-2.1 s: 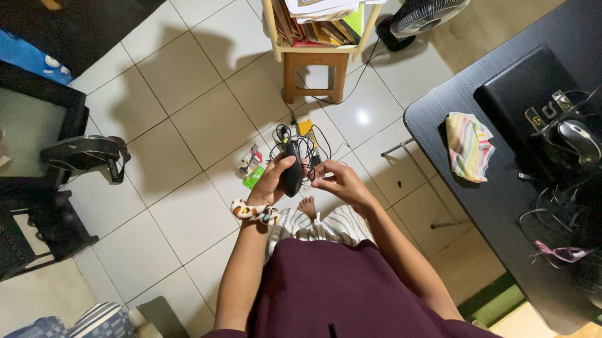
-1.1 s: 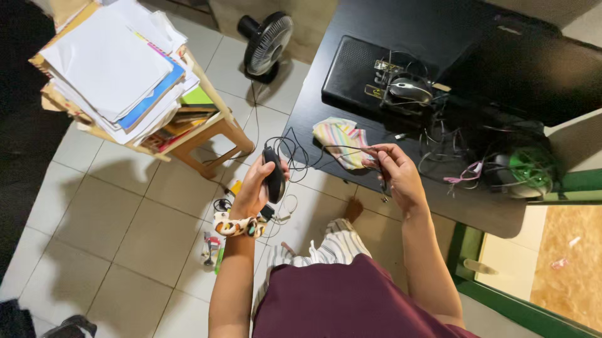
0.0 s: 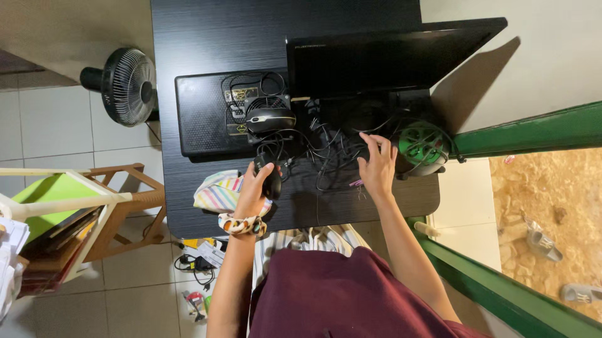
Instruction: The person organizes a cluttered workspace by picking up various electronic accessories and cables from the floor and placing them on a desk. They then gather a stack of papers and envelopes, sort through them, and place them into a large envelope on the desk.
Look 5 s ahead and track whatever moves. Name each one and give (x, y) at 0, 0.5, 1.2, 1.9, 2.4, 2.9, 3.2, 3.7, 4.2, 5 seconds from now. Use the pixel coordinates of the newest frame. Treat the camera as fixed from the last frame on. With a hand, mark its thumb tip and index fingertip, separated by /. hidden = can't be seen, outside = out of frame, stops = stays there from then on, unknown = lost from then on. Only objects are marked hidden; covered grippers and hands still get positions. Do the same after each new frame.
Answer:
black wired mouse: (269, 177) (269, 177) (305, 180) (277, 157) (336, 139) (327, 135) (332, 136) (335, 127) (321, 144) (321, 144)
left hand: (270, 164)/(270, 161) (270, 162)/(270, 159) (299, 168)/(310, 164) (280, 146)/(282, 141) (348, 157)/(333, 131) (341, 149)/(325, 126) (333, 146)/(327, 120) (331, 150)/(326, 128) (302, 171)/(293, 156) outside
right hand: (361, 158)/(363, 135) (319, 203)/(325, 201) (365, 108)/(360, 107) (380, 134)/(369, 137) (377, 134)/(388, 119) (380, 151)/(388, 136) (381, 146)/(380, 137) (373, 145)/(370, 136) (339, 160)/(340, 144) (185, 335)/(175, 334)

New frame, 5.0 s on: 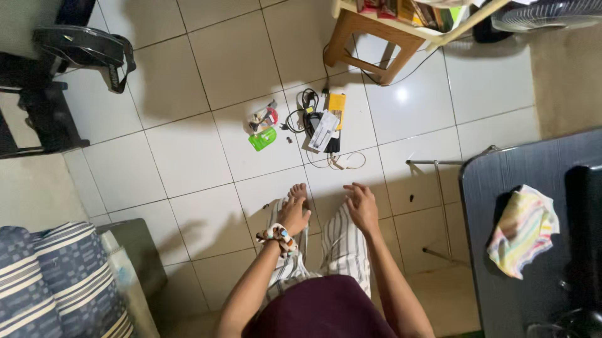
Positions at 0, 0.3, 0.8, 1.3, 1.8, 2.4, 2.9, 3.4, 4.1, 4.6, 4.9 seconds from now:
black power adapter with yellow label and cord: (311, 120) (311, 120) (322, 127) (305, 152) (328, 180) (324, 173) (372, 143) (347, 170) (426, 154) (420, 227) (433, 265)
left hand: (309, 213)/(302, 196) (299, 179)/(294, 175) (310, 152)/(307, 146) (291, 164)/(278, 158) (285, 152)/(284, 144) (293, 140)/(294, 148) (320, 177)/(317, 171) (306, 164)/(313, 160) (309, 202)/(306, 202) (389, 193)/(391, 207) (477, 245)/(477, 258)
right hand: (348, 197)/(346, 185) (316, 174)/(315, 168) (311, 129)/(321, 116) (295, 154)/(302, 138) (312, 191)/(315, 164) (319, 214)/(312, 170) (372, 220)/(372, 148) (337, 232)/(348, 168) (407, 208)/(465, 160) (413, 270)/(466, 248) (445, 333)/(477, 288)

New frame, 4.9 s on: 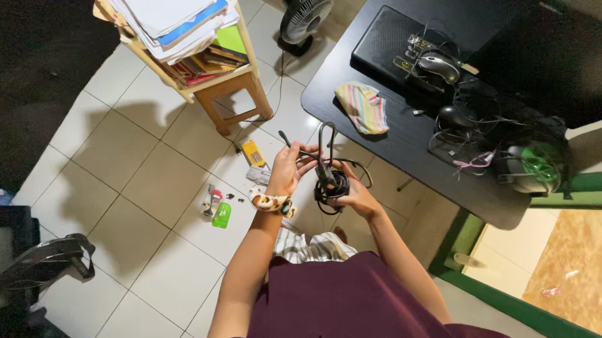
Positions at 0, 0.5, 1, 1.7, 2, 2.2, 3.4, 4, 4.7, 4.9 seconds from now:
black power adapter with yellow label and cord: (330, 183) (413, 172) (503, 166) outside outside (592, 115) (552, 105) (551, 104) (525, 115) (520, 117)
left hand: (295, 141)/(305, 148) (338, 163)/(344, 165) (423, 203)/(417, 200) (523, 98)/(511, 102) (589, 57)/(585, 68) (556, 69)/(558, 74) (529, 82)/(530, 78) (521, 80)/(521, 78) (524, 83)/(523, 80) (524, 84)/(524, 79)
right hand: (329, 203)/(327, 164) (415, 185)/(425, 150) (558, 183)/(571, 147) outside outside outside (569, 108)/(573, 95) (587, 124)/(582, 123) (571, 97)/(601, 96) (572, 100)/outside

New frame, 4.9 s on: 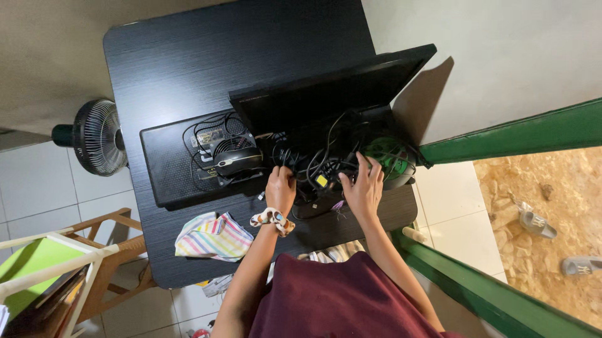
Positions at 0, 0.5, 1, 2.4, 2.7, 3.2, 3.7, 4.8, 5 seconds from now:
black power adapter with yellow label and cord: (327, 177) (334, 190) stops
white printed paper slip: (217, 285) (217, 285) (217, 285) outside outside outside outside outside outside
left hand: (294, 178)/(289, 176) (244, 254)/(236, 248) outside outside outside outside outside outside outside
right hand: (341, 177)/(358, 155) (271, 247)/(275, 218) outside outside outside outside/(193, 337) outside outside outside

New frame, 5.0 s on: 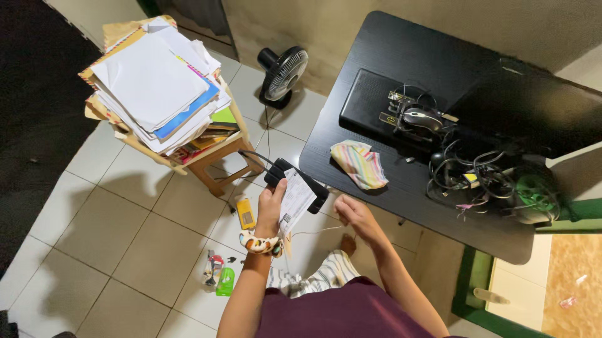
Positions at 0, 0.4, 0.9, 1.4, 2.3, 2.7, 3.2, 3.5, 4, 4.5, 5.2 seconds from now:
white printed paper slip: (294, 199) (334, 169) (362, 141) (374, 121) (379, 123) (343, 125) (324, 129) (325, 111) stops
black power bank: (297, 186) (343, 160) (375, 135) (388, 89) (391, 87) (391, 92) stops
white charger with cable: (288, 242) (394, 188) (395, 177) (398, 167) (395, 132) (389, 160) (393, 163) (386, 160) (348, 149) (318, 168) (251, 196)
left hand: (284, 181)/(290, 183) (331, 147)/(337, 153) (364, 113)/(371, 120) (382, 90)/(378, 97) (388, 88)/(381, 84) (348, 86)/(345, 85) (328, 95)/(322, 89) (357, 103)/(348, 91) (358, 136)/(364, 140) (322, 183)/(318, 173) (240, 198)/(247, 200)
right hand: (338, 201)/(337, 212) (435, 134)/(424, 139) (406, 124)/(399, 124) (394, 110)/(391, 111) (394, 111)/(396, 111) (396, 115)/(394, 114) (400, 110)/(395, 109) (401, 109)/(396, 108) (382, 121)/(371, 115) (324, 148)/(319, 151) (247, 191)/(238, 170)

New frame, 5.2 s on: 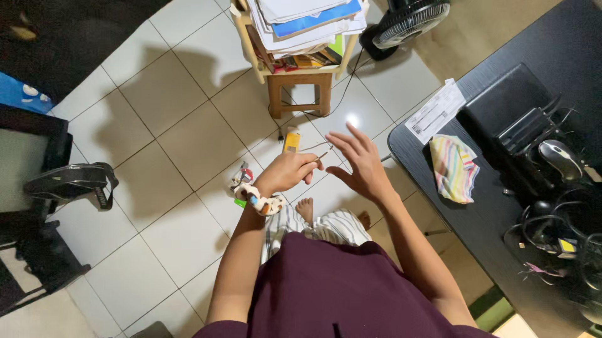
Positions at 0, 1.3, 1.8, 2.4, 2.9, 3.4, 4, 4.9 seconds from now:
white charger with cable: (318, 160) (307, 185) (307, 176) (304, 156) (306, 157) (314, 162) (344, 185) (318, 144)
left hand: (316, 164)/(320, 169) (307, 183)/(305, 183) (301, 177)/(302, 153) (296, 153)/(289, 137) (300, 157)/(292, 136) (311, 164)/(308, 141) (335, 179)/(345, 163) (311, 143)/(308, 131)
right hand: (332, 166)/(337, 140) (321, 169)/(318, 167) (357, 138)/(351, 140) (323, 191)/(319, 182) (340, 193)/(333, 187) (338, 191)/(339, 182) (355, 168)/(348, 164) (361, 200)/(356, 191)

